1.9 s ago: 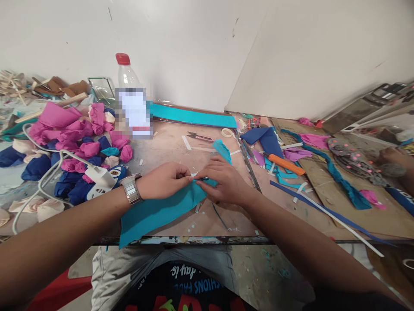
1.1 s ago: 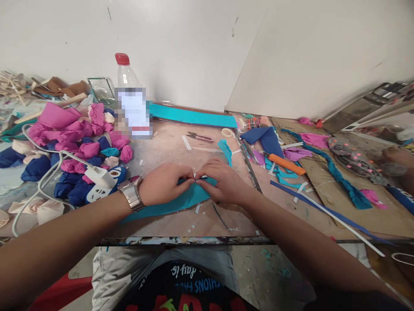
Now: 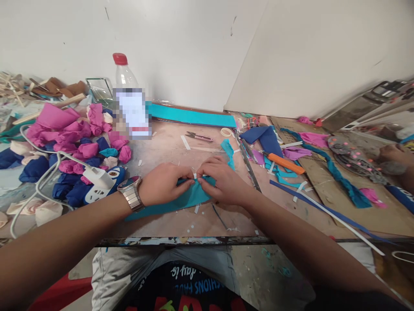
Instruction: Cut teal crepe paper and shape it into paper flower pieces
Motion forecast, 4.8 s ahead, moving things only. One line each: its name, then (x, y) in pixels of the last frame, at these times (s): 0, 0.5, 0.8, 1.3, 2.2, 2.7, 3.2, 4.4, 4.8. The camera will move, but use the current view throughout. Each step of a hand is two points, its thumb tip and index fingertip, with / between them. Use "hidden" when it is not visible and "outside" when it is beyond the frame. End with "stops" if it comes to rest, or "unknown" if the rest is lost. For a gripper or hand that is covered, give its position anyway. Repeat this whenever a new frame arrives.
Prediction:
left hand: (193, 181)/(191, 184) (190, 182)/(188, 188) (192, 184)/(188, 190) (191, 183)/(189, 191) (190, 182)/(188, 189) (184, 186)/(189, 190) (187, 183)/(186, 190) (193, 180)/(191, 183) (193, 179)/(190, 182)

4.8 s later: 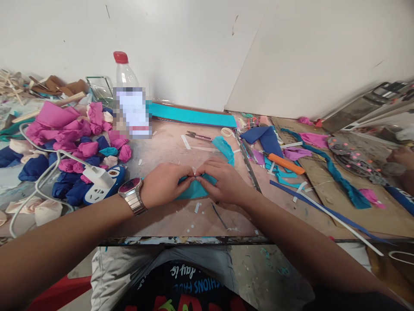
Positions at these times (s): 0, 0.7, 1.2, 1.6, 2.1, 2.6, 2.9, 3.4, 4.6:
left hand: (194, 178)/(191, 182) (195, 182)/(194, 185) (193, 185)/(192, 185) (193, 186)/(191, 187) (194, 183)/(193, 188) (194, 183)/(190, 189) (195, 185)/(186, 192) (190, 185)/(188, 192) (195, 183)/(185, 191)

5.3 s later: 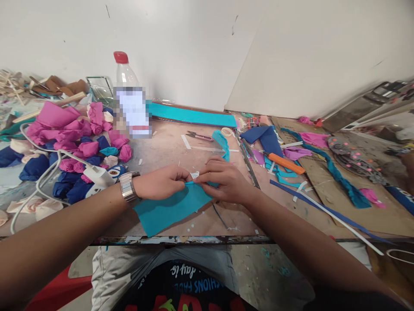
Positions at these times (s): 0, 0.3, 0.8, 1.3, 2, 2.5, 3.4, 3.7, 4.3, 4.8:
left hand: (183, 188)/(188, 193) (181, 187)/(189, 192) (197, 180)/(189, 189) (193, 183)/(188, 189) (194, 185)/(190, 190) (195, 183)/(193, 187) (195, 183)/(190, 190) (195, 184)/(192, 190) (197, 180)/(189, 189) (198, 180)/(190, 189)

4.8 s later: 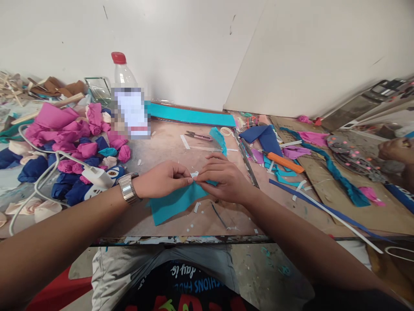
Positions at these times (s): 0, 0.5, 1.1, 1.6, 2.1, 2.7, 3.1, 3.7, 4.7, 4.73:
left hand: (196, 180)/(188, 189) (194, 180)/(191, 187) (193, 181)/(189, 185) (194, 180)/(190, 183) (193, 181)/(191, 188) (192, 185)/(189, 192) (188, 187)/(192, 190) (195, 183)/(190, 190) (193, 177)/(192, 180) (193, 177)/(191, 180)

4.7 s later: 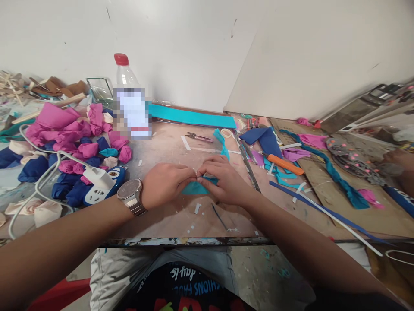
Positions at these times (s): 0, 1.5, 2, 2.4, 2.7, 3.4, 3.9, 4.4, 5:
left hand: (194, 179)/(192, 181) (195, 183)/(191, 190) (192, 186)/(192, 191) (197, 181)/(187, 192) (196, 181)/(190, 190) (194, 180)/(189, 183) (195, 182)/(192, 186) (195, 182)/(187, 190) (198, 181)/(192, 189)

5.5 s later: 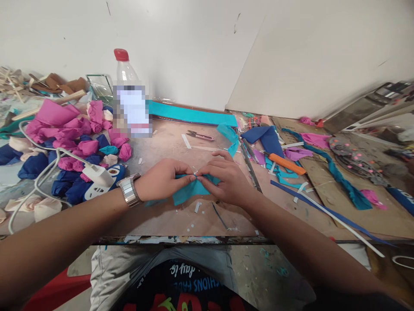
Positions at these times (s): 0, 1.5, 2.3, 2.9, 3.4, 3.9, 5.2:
teal crepe paper strip with a twisted edge: (199, 186) (201, 183) (201, 185) (201, 183) (201, 184) (206, 181) (205, 181)

